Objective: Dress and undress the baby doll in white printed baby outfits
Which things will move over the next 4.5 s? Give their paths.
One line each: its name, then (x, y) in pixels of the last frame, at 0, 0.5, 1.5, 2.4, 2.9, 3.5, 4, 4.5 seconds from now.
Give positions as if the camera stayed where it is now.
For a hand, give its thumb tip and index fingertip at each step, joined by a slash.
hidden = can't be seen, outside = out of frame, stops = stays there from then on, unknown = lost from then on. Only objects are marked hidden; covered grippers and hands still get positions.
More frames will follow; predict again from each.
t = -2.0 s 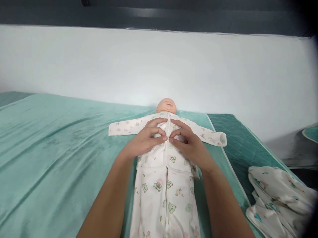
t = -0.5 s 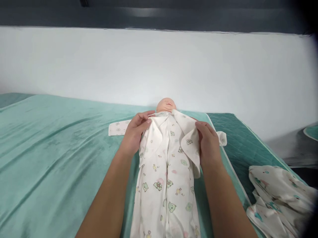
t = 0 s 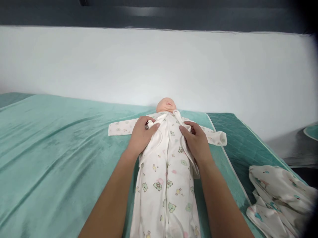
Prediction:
baby doll with white cloth body: (167, 135) (167, 135) (167, 135) (167, 135) (167, 135) (165, 136) (179, 137) (170, 138)
white printed baby shirt: (169, 133) (169, 134) (167, 136) (167, 135) (166, 136) (164, 135) (150, 139) (151, 140)
left hand: (158, 124)/(156, 122) (150, 121)/(150, 119) (139, 123)/(146, 116) (141, 120)/(146, 117) (136, 122)/(137, 119) (133, 121)/(136, 119) (127, 123)/(133, 117) (140, 126)/(142, 118)
right hand: (182, 127)/(184, 124) (183, 127)/(183, 127) (187, 122)/(180, 118) (185, 122)/(182, 119) (159, 120)/(155, 115) (139, 126)/(139, 126) (154, 116)/(154, 115) (146, 122)/(147, 121)

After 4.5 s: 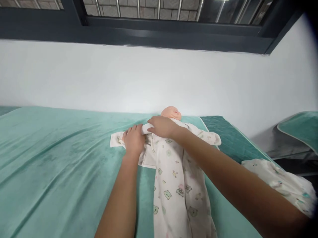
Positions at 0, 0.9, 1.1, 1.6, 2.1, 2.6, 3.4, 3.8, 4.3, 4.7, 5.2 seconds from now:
baby doll with white cloth body: (172, 143) (174, 138) (171, 140) (164, 139) (163, 139) (160, 139) (159, 140) (164, 140) stops
white printed baby shirt: (154, 146) (189, 139) (192, 142) (193, 143) (194, 144) (193, 144) (169, 141) stops
white printed baby pants: (179, 188) (179, 188) (179, 188) (179, 188) (179, 188) (179, 188) (179, 188) (179, 188) (179, 188) (171, 185) (172, 187)
left hand: (143, 134)/(143, 125) (177, 125)/(183, 124) (185, 127)/(188, 128) (187, 129)/(188, 127) (189, 130)/(190, 127) (184, 126)/(187, 122) (187, 130)/(189, 125) (172, 119)/(171, 117) (156, 128)/(157, 130) (151, 128)/(152, 132) (157, 129)/(157, 134)
right hand: (149, 129)/(150, 128) (198, 131)/(195, 127) (198, 131)/(196, 126) (202, 132)/(196, 127) (202, 131)/(198, 127) (206, 131)/(206, 127) (210, 128)/(212, 125) (185, 132)/(181, 122) (175, 138)/(174, 125) (176, 140)/(175, 128) (175, 141)/(181, 138)

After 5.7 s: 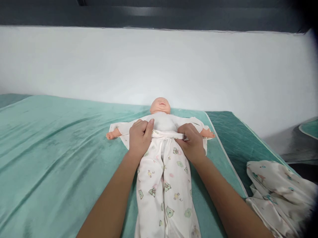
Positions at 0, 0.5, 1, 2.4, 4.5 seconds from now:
white printed baby pants: (164, 182) (164, 181) (164, 181) (165, 188) (165, 185)
left hand: (152, 121)/(145, 135) (150, 119)/(144, 132) (150, 119)/(144, 131) (156, 128)/(151, 138) (144, 143)/(146, 146)
right hand: (177, 135)/(180, 138) (175, 133)/(175, 133) (174, 132)/(171, 127) (172, 136)/(175, 141) (180, 132)/(172, 133)

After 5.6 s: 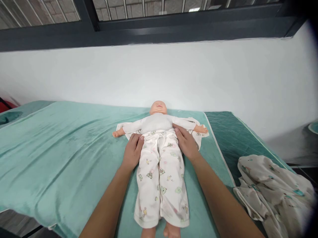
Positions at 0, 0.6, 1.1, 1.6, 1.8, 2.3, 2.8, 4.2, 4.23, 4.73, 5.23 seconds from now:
left hand: (143, 138)/(145, 141) (143, 140)/(144, 142) (145, 144)/(145, 141) (144, 142)/(145, 141) (143, 142)/(144, 142) (141, 141)/(142, 141) (144, 137)/(145, 138) (149, 158)/(147, 155) (150, 156)/(148, 154) (149, 169)/(145, 176) (152, 220)/(147, 168)
right hand: (177, 129)/(173, 125) (174, 136)/(172, 133) (166, 144)/(167, 134) (172, 149)/(179, 158) (177, 151)/(187, 164) (163, 163)/(169, 160) (166, 148)/(172, 153) (163, 174)/(167, 171) (162, 171)/(167, 169) (168, 162)/(170, 160) (164, 188)/(166, 174)

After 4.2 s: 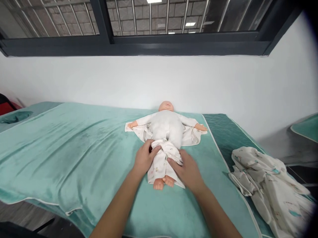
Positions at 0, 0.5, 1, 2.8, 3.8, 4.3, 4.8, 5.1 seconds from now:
baby doll with white cloth body: (166, 130) (166, 130) (166, 130) (166, 130) (164, 126) (144, 117) (111, 121) (109, 121)
white printed baby pants: (165, 162) (166, 161) (166, 162) (135, 195) (129, 163) stops
left hand: (159, 146)/(156, 146) (159, 156)/(155, 163) (164, 195)/(158, 155) (141, 211)/(149, 179) (157, 132)/(154, 129) (144, 121)/(148, 120) (100, 121)/(107, 125) (97, 125)/(101, 130)
right hand: (170, 158)/(173, 157) (175, 151)/(175, 150) (173, 170)/(174, 160) (138, 145)/(138, 144) (171, 111)/(177, 107) unknown

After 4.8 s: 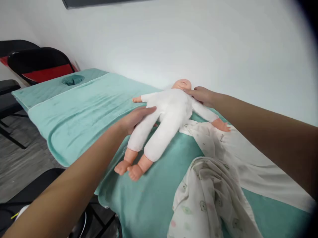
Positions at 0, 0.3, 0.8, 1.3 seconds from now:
white printed baby shirt: (238, 155) (238, 155) (280, 171) hidden
white printed baby pants: (211, 202) (211, 202) outside hidden
left hand: (158, 107)/(161, 112) (150, 111)/(149, 115) (268, 229)/(250, 211) unknown
right hand: (181, 90)/(186, 90) (203, 97)/(203, 106) (308, 151)/(295, 151) unknown

